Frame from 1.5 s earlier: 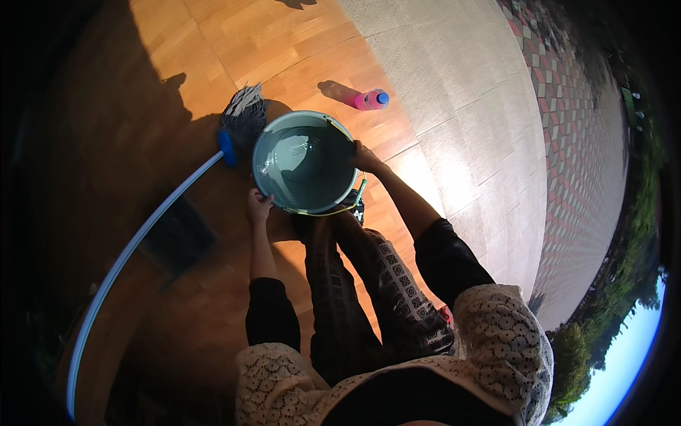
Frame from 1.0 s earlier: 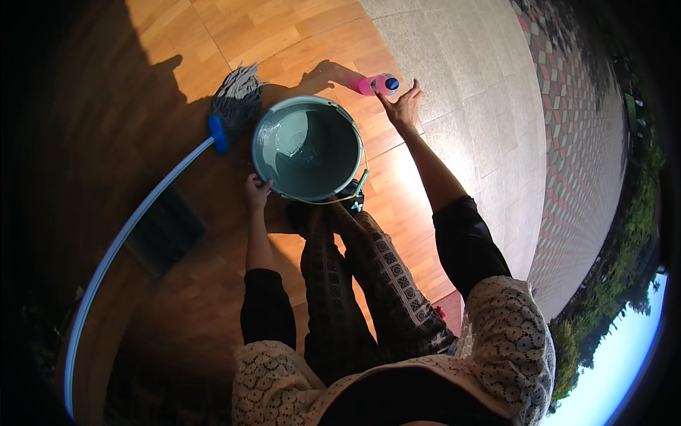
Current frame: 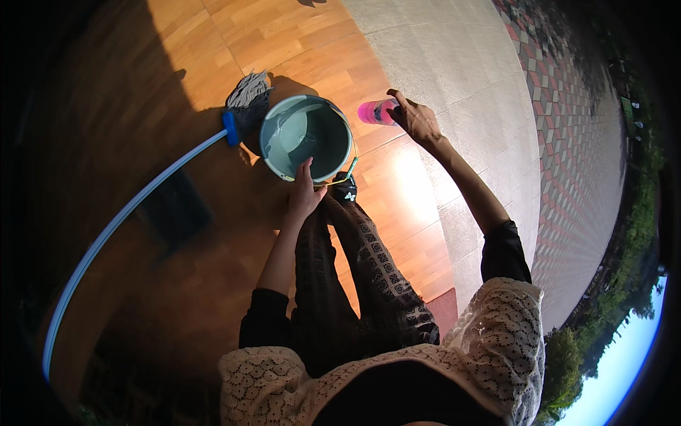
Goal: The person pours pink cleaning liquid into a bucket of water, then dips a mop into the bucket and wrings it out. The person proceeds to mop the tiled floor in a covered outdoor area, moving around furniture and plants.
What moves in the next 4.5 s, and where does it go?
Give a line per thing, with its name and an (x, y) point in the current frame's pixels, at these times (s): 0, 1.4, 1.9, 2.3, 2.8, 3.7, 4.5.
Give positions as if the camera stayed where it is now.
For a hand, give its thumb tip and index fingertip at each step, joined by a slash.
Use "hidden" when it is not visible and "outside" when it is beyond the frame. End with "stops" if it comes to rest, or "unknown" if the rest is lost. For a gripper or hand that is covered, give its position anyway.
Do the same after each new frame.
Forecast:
plastic bottle of pink cleaner: (380, 112) hidden outside outside outside (379, 267) (376, 257)
blue bottle cap: hidden (426, 385) hidden (438, 205) (405, 197) hidden hidden
left hand: (325, 186)/(310, 157) (340, 343)/(382, 254) (367, 390)/(388, 331) (363, 254)/(329, 197) (388, 253)/(360, 194) (388, 219)/(374, 195) (386, 208)/(382, 193)
right hand: (390, 111)/(393, 94) (443, 422)/outside unknown

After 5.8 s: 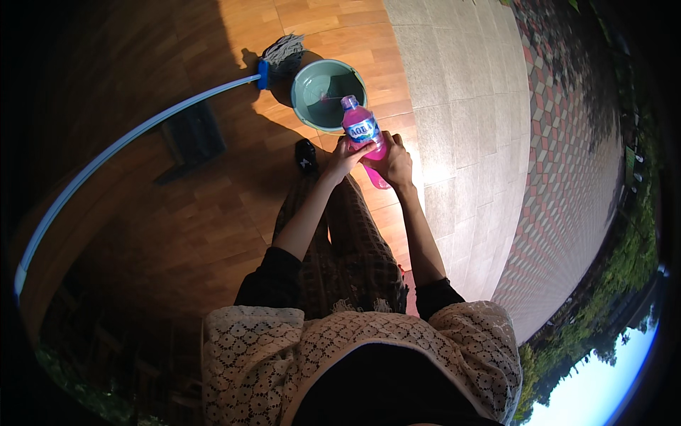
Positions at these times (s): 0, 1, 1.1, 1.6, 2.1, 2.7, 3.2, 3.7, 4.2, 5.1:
plastic bottle of pink cleaner: (365, 138) (376, 153) (375, 155) (358, 157) (358, 155) (361, 166) (358, 152) (332, 136) (282, 141) (228, 146)
blue bottle cap: hidden hidden hidden (384, 156) (383, 148) (388, 151) (363, 137) (340, 126) (276, 156) hidden
left hand: (374, 146)/(372, 137) (384, 173)/(378, 139) (381, 175)/(375, 140) (366, 175)/(358, 142) (366, 173)/(358, 144) (370, 185)/(362, 156) (367, 171)/(356, 140) (351, 145)/(333, 129) (294, 149)/(266, 144) (237, 144)/(223, 142)
right hand: (362, 161)/(381, 136) (434, 146)/(421, 126) (400, 149)/(394, 130) (389, 171)/(378, 137) (383, 165)/(367, 126) (370, 153)/(364, 118) (366, 128)/(361, 96) (332, 139)/(335, 99) (276, 158)/(257, 138) (224, 144)/(221, 126)

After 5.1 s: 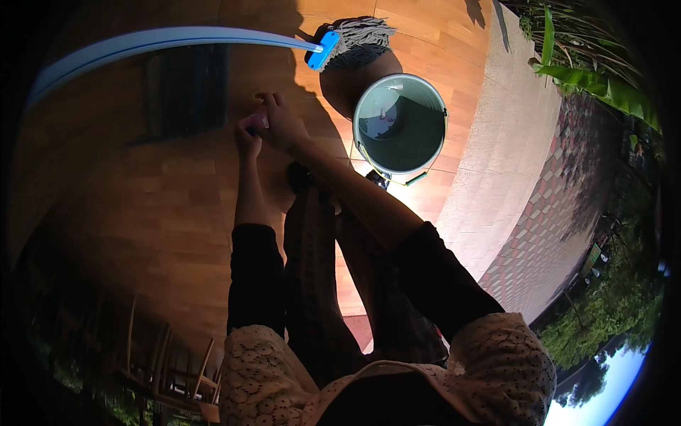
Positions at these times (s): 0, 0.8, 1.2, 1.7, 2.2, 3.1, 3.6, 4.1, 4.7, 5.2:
plastic bottle of pink cleaner: (256, 122) (292, 142) stops
string mop with blue handle: (208, 35) (594, 98) (577, 263) (575, 330) (536, 332) (544, 348) (550, 345) (541, 338) (541, 337) (560, 329)
left hand: (264, 120)/(246, 109) (533, 72)/(518, 60) (536, 198)/(530, 192) (560, 360)/(559, 362) (499, 270)/(500, 269) (514, 279)/(512, 277) (522, 270)/(516, 275) (493, 259)/(498, 261) (511, 256)/(503, 258) (514, 237)/(509, 236)

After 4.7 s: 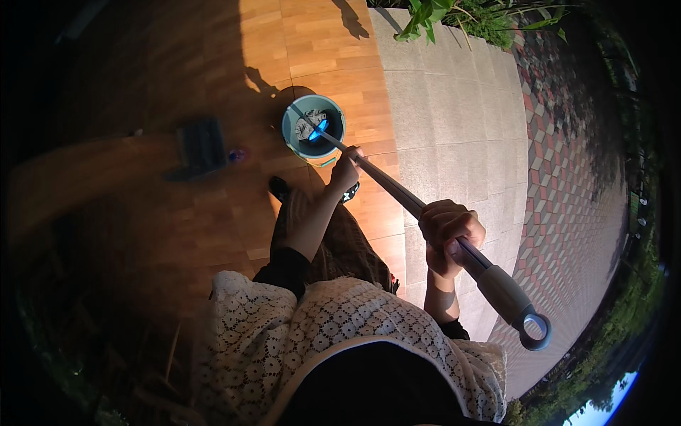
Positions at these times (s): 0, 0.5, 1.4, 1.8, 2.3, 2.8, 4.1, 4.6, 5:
string mop with blue handle: (384, 179) (382, 158) (366, 178) (371, 174) (382, 171) (373, 180) (385, 176) (375, 182) (377, 177)
left hand: (371, 157)/(362, 161) (359, 142)/(352, 143) (370, 153)/(359, 157) (369, 158)/(361, 156) (371, 155)/(362, 155) (365, 155)/(356, 157) (378, 163)/(368, 161) (371, 165)/(364, 164) (364, 155)/(359, 154)
right hand: (451, 255)/(451, 248) (470, 214)/(460, 206) (420, 268)/(424, 257) (442, 224)/(435, 230) (464, 240)/(452, 241) (410, 248)/(421, 243) (475, 270)/(462, 260) (441, 260)/(439, 256) (433, 236)/(432, 237)

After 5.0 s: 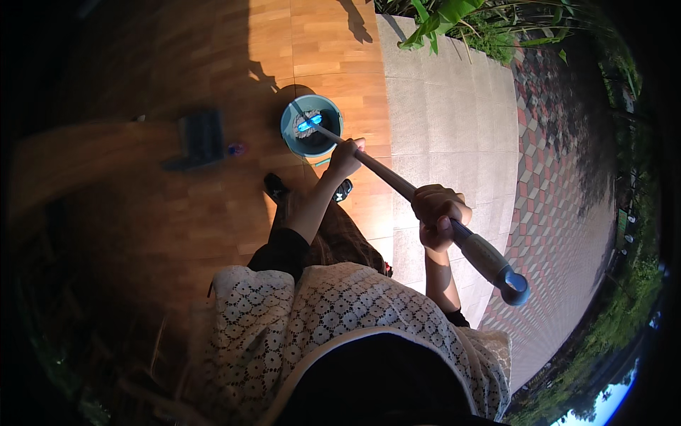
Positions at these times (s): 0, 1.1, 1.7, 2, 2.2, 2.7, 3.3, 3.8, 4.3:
string mop with blue handle: (380, 170) (406, 171) (354, 179) (340, 183) (340, 182) (338, 166) (336, 154) (332, 163) (327, 160)
left hand: (364, 152)/(359, 151) (393, 170)/(391, 163) (360, 215)/(367, 204) (331, 154)/(341, 165) (340, 165)/(342, 173) (352, 182)/(351, 184) (288, 117)/(322, 111) (287, 106)/(321, 95) (297, 108)/(322, 104)
right hand: (440, 217)/(436, 222) (403, 222)/(410, 207) (343, 181)/(345, 187) (345, 213)/(347, 211) (351, 235)/(353, 236) (325, 125)/(319, 139) (330, 161)/(332, 169) (329, 182)/(335, 185) (339, 164)/(325, 159)

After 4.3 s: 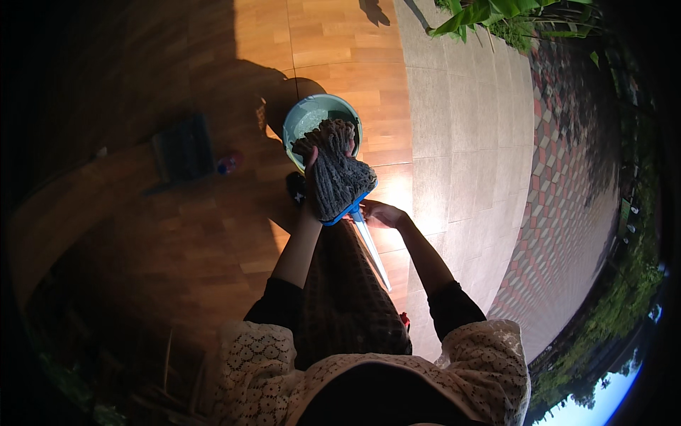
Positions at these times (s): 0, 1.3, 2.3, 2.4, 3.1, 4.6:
string mop with blue handle: (354, 211) (348, 202) (342, 216) (341, 216) (352, 210) (363, 205)
left hand: (311, 145)/(344, 136) (342, 153)/(340, 148) (343, 162)/(361, 173) (342, 162)/(360, 173) (344, 154)/(341, 152) (337, 151)/(342, 151)
right hand: (367, 210)/(347, 199) (306, 124)/(316, 111) (386, 112)/(340, 99) (386, 110)/(344, 96) (305, 115)/(306, 113) (377, 208)/(358, 227)

